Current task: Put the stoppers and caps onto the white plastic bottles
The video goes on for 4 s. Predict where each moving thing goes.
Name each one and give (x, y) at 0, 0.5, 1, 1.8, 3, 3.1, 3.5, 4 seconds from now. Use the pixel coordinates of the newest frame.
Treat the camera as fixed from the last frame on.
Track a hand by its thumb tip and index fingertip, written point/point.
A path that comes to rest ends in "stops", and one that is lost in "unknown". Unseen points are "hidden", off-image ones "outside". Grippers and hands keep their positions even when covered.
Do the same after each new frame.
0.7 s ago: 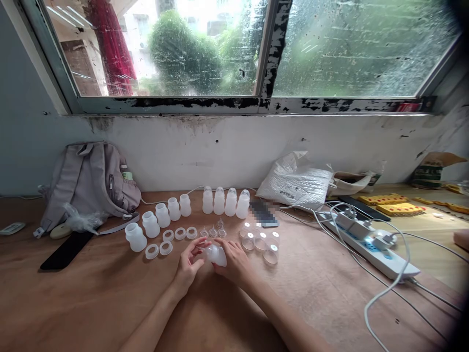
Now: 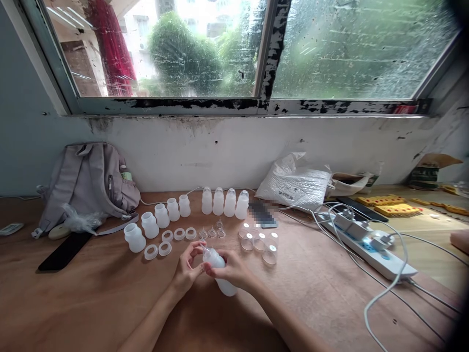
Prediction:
white plastic bottle: (221, 274) (211, 274) (210, 287) (197, 261) (209, 266) stops
clear nipple stopper: (207, 252) (197, 251) (193, 256) (197, 234) (220, 245) stops
clear plastic cap: (247, 242) (247, 242) (247, 242) (244, 240) (223, 243) (223, 243) (223, 245) (222, 247)
left hand: (211, 263)/(206, 245) (204, 252)/(209, 248) (202, 266)/(207, 262) (199, 245)/(203, 249) (218, 267)/(214, 254) stops
right hand: (209, 270)/(211, 267) (203, 280)/(203, 273) (206, 294)/(200, 293) (243, 237)/(241, 232) (224, 241)/(227, 237) (224, 241)/(228, 237) (224, 239)/(229, 238) (223, 242)/(229, 243)

